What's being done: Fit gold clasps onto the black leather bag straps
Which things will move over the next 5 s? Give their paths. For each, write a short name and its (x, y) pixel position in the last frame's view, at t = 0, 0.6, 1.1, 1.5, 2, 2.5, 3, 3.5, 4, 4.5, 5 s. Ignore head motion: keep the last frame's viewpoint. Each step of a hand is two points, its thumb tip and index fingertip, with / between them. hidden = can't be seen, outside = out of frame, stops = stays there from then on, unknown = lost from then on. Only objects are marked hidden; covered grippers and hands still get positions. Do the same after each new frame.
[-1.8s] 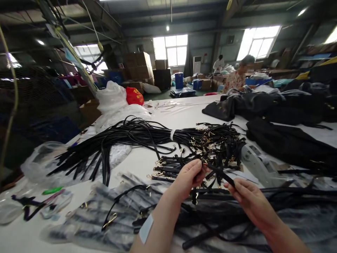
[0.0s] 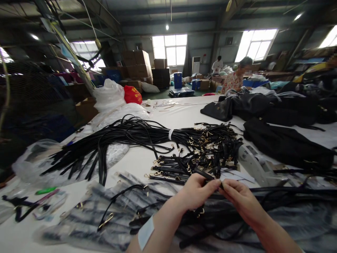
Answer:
long black leather strap: (222, 186) (282, 192) (275, 172) (278, 175) (279, 176) (278, 174) (277, 174) (274, 174) (267, 177) (262, 174) (265, 178)
short black strap with gold clasp: (198, 197) (214, 194) (215, 192) (215, 190) (216, 192) (216, 191) (214, 190) stops
left hand: (219, 180)/(212, 191) (230, 198)/(226, 207) (225, 193)/(224, 203) (224, 191)/(221, 201) (223, 197)/(225, 201) (221, 194)/(225, 202) (226, 192)/(223, 201) (225, 190)/(223, 199) (225, 189)/(224, 197) (224, 189)/(223, 196) (223, 189)/(220, 198)
right hand: (222, 184)/(222, 193) (279, 182)/(255, 182) (240, 184)/(231, 183) (244, 183)/(233, 183) (244, 183)/(234, 185) (244, 184)/(234, 185) (242, 183)/(232, 183) (240, 182)/(232, 187) (235, 183)/(226, 185) (237, 180)/(226, 180) (237, 184)/(227, 182)

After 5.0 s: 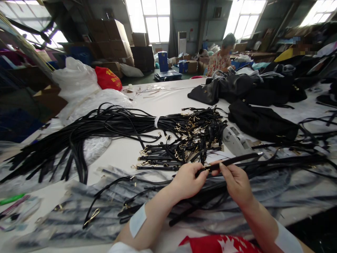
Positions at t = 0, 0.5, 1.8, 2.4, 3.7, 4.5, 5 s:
long black leather strap: (245, 157) (249, 156) (255, 159) (255, 168) (263, 169) (260, 173) (265, 170)
short black strap with gold clasp: (199, 171) (199, 172) (199, 172) (199, 173) (199, 172) (205, 183) (202, 177)
left hand: (208, 172)/(205, 180) (208, 173)/(204, 181) (208, 171)/(204, 180) (207, 173)/(202, 182) (214, 177)/(211, 170) (222, 188)/(225, 183) (222, 185)/(222, 174)
right hand: (220, 165)/(211, 164) (226, 164)/(216, 163) (228, 165)/(219, 162) (224, 173)/(215, 170) (227, 165)/(221, 172) (217, 177)/(216, 185) (223, 172)/(223, 180)

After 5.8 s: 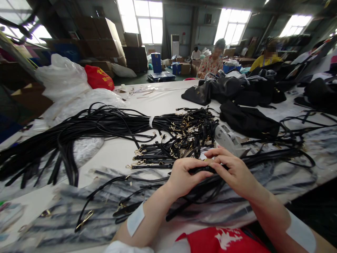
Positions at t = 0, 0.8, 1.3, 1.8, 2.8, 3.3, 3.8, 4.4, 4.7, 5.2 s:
long black leather strap: (252, 158) (251, 159) (252, 161) (251, 161) (278, 161) (280, 163) (272, 165) (254, 168) (240, 165) (233, 179)
short black strap with gold clasp: (196, 169) (195, 168) (194, 169) (197, 173) (224, 174) (229, 169) (228, 188) (215, 180) (204, 171) (202, 190)
left hand: (212, 174)/(211, 165) (212, 172)/(207, 166) (204, 167)/(202, 176) (207, 167)/(203, 180) (232, 177)/(215, 187) unknown
right hand: (212, 163)/(211, 170) (208, 162)/(212, 170) (206, 174)/(204, 169) (203, 174)/(203, 174) (222, 185)/(220, 176) (232, 185)/(228, 177) (227, 199)/(223, 189) (244, 173)/(238, 167) (242, 170)/(235, 163) (227, 191)/(217, 186)

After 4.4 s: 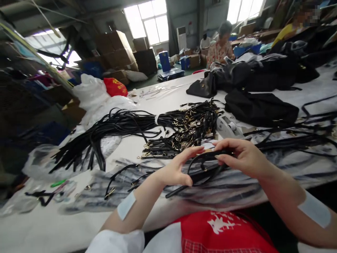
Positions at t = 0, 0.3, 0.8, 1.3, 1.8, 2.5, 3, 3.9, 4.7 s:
long black leather strap: (226, 152) (215, 150) (213, 163) (208, 165) (211, 167) (210, 159) (211, 159) hidden hidden
short black strap with gold clasp: (192, 163) (186, 157) (187, 172) (194, 171) (198, 171) (195, 162) (196, 161) hidden hidden
bunch of black straps with gold clasps: (211, 169) (211, 169) (211, 169) (211, 169) (211, 169) (211, 169) (211, 169) (200, 166) (210, 162)
left hand: (191, 183)/(205, 153) (207, 174)/(206, 167) (194, 179)/(194, 178) (200, 176)/(195, 177) (205, 175)/(200, 175) (204, 165)/(205, 160) (208, 163)/(209, 158) (154, 172)/(154, 162) (187, 186)/(185, 159)
right hand: (216, 157)/(214, 152) (215, 154)/(213, 149) (205, 173)/(201, 170) (202, 164)/(216, 174) (205, 167)/(216, 176) (206, 159)/(213, 170) (207, 156)/(214, 168) (225, 161)/(220, 155) (234, 159)/(225, 154)

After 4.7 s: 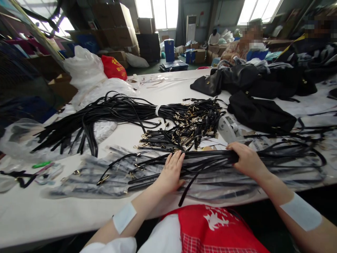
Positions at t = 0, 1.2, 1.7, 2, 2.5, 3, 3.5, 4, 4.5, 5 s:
bunch of black straps with gold clasps: (208, 160) (180, 107) (217, 104) (336, 87) (270, 134) stops
right hand: (235, 159)/(227, 153) outside outside outside (302, 176)/(298, 174) (243, 162)/(238, 161) (206, 160)/(205, 161) (192, 132)/(192, 133) unknown

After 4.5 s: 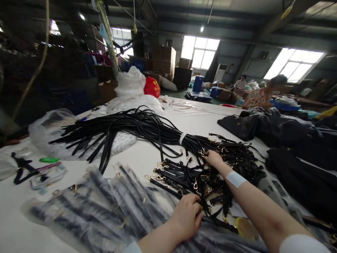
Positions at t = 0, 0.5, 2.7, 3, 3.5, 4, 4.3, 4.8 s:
long black leather strap: hidden hidden outside outside outside outside outside (299, 248)
short black strap with gold clasp: hidden hidden hidden hidden (211, 223) (211, 218) (185, 200) (185, 246)
left hand: (203, 216)/(203, 213) (202, 214)/(204, 210) outside outside outside (198, 216)/(201, 214) (182, 187)/(183, 192) (175, 227)/(172, 224)

